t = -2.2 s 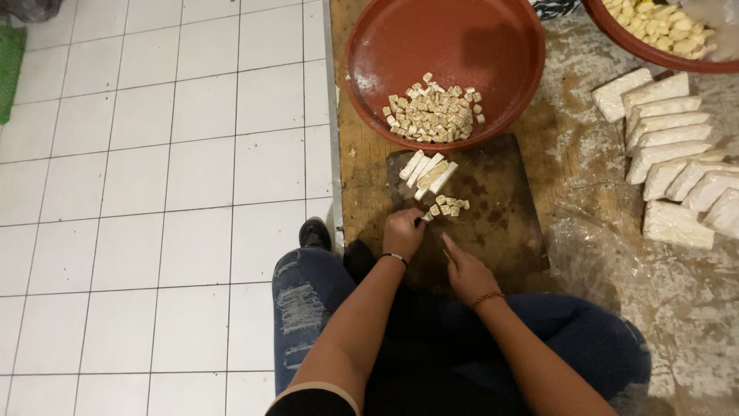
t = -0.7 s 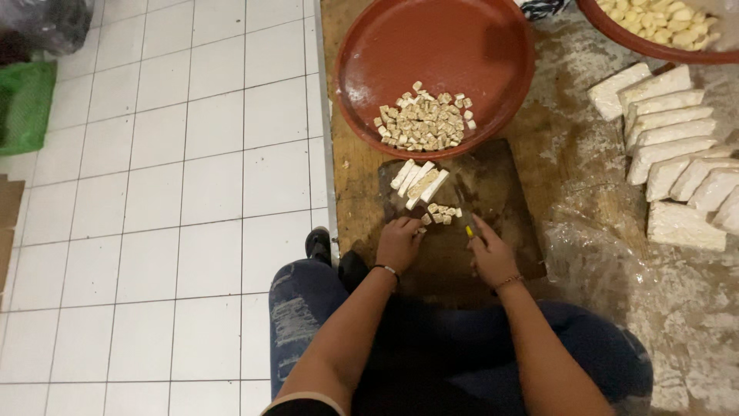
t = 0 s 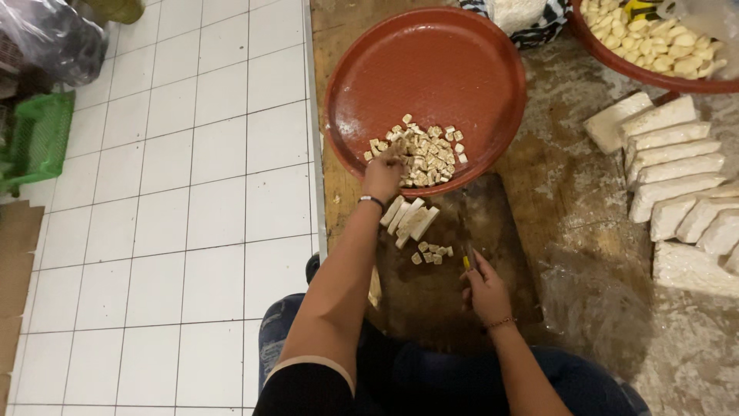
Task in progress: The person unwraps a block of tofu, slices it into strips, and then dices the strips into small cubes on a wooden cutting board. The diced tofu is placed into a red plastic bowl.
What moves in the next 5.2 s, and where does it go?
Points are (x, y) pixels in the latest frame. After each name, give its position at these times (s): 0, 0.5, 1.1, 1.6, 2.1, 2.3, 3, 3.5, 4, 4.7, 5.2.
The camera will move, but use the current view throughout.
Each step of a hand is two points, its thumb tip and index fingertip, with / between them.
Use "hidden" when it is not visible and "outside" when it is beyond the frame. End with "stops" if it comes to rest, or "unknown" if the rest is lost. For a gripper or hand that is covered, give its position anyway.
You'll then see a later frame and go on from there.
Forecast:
knife with yellow handle: (468, 246) (469, 241) (474, 238) (470, 241) (471, 239) (468, 242) (487, 244) (484, 244) (484, 243) stops
bunch of tofu cubes: (439, 250) (439, 250) (439, 250) (439, 248) (444, 251) (440, 221) (457, 217) (425, 179) hidden hidden hidden
left hand: (399, 162)/(400, 147) (413, 249)/(414, 240) (421, 236)/(418, 229) (441, 251)/(438, 239) (444, 256)/(445, 247) (433, 216)/(433, 216) (460, 233)/(462, 220) (427, 179)/(429, 168) (426, 257)/(427, 249) (426, 253)/(425, 244) (442, 259)/(446, 246)
right hand: (470, 271)/(470, 250) (471, 266)/(472, 246) (477, 263)/(479, 243) (474, 268)/(474, 246) (475, 267)/(475, 246) (471, 269)/(471, 249) (485, 269)/(486, 250) (481, 268)/(482, 251) (482, 266)/(483, 250) stops

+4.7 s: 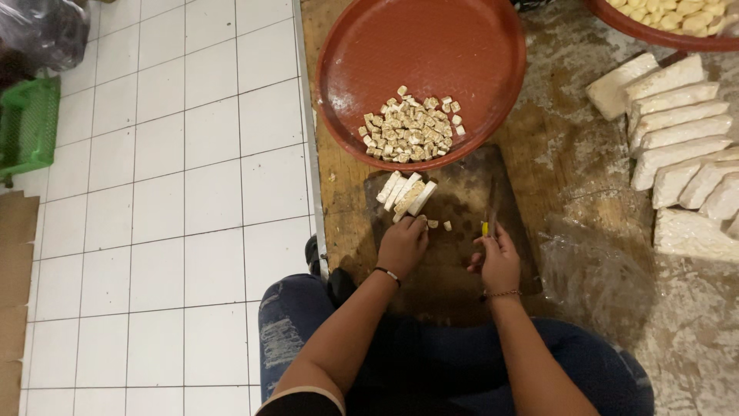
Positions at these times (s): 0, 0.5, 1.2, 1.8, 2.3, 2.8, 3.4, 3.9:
small tofu cube: (433, 223) (433, 223) (433, 223) (433, 223) (433, 223) (433, 223) (420, 221) (434, 198)
small tofu cube: (447, 225) (447, 226) (435, 176) hidden hidden hidden hidden hidden
left hand: (425, 231)/(424, 222) (441, 236)/(445, 223) (434, 183)/(432, 176) unknown

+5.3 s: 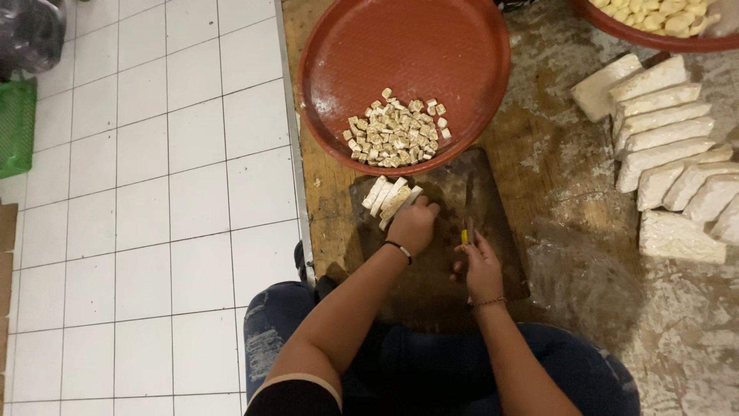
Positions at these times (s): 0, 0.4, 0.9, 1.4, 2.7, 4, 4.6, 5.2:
knife with yellow handle: (468, 221) (465, 221) (469, 216) (441, 234) (429, 239) (438, 236) (432, 240) (433, 242)
tan-sided tofu strip: (395, 202) (395, 202) (394, 202) (401, 237) (409, 235) (417, 225) hidden hidden
small tofu cube: (430, 206) (396, 159) hidden hidden hidden hidden hidden hidden
left hand: (429, 220)/(433, 215) (399, 168)/(398, 160) (396, 211)/(393, 198) (407, 246)/(400, 227) (420, 234)/(418, 229) (424, 228)/(419, 213) (421, 229)/(418, 221) (422, 233)/(418, 225)
right hand: (467, 245)/(467, 230) (464, 245)/(467, 228) (467, 237)/(469, 220) (451, 252)/(448, 222) (445, 269)/(436, 239) (452, 266)/(444, 237) (446, 269)/(439, 240) (445, 269)/(438, 240)

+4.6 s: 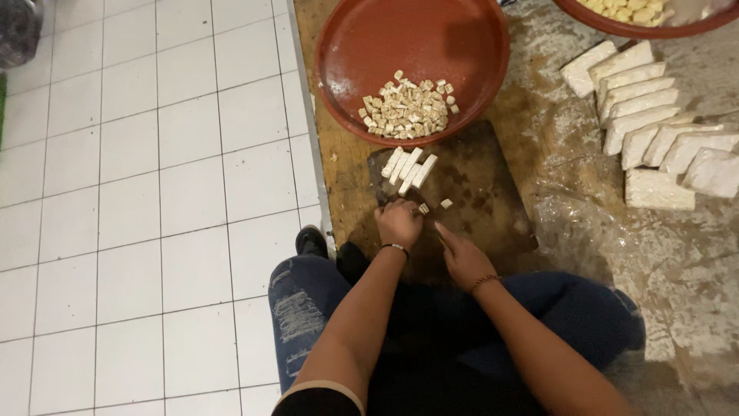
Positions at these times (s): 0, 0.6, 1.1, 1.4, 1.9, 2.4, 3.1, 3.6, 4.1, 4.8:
left hand: (419, 215)/(416, 208) (421, 218)/(416, 211) (418, 213)/(414, 210) (419, 213)/(413, 206) (420, 219)/(410, 202) (418, 217)/(415, 214) (418, 216)/(416, 219) (419, 214)/(415, 208) (422, 215)/(410, 194) (419, 218)/(415, 210)

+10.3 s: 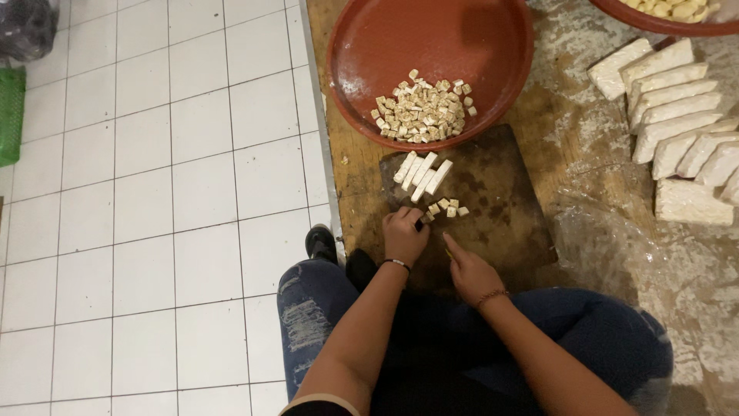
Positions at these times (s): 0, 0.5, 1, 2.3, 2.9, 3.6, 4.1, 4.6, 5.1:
knife with yellow handle: (439, 233) (446, 240) (436, 235) (457, 228) (462, 204) (462, 211) (459, 213) (465, 204) (467, 203)
few tofu cubes: hidden (432, 208) (432, 208) (432, 208) (418, 213) (395, 129) (387, 113) hidden hidden
left hand: (426, 224)/(423, 216) (427, 220)/(421, 211) (422, 221)/(418, 214) (420, 223)/(418, 207) (421, 219)/(423, 208) (396, 134)/(400, 119) (388, 118)/(392, 102) (436, 227)/(437, 206) (433, 215)/(435, 205)
right hand: (454, 262)/(446, 234) (460, 262)/(453, 235) (452, 264)/(443, 234) (469, 248)/(465, 219) (467, 230)/(467, 206) (467, 233)/(468, 212) (463, 236)/(463, 216) (468, 229)/(468, 208) (470, 228)/(472, 209)

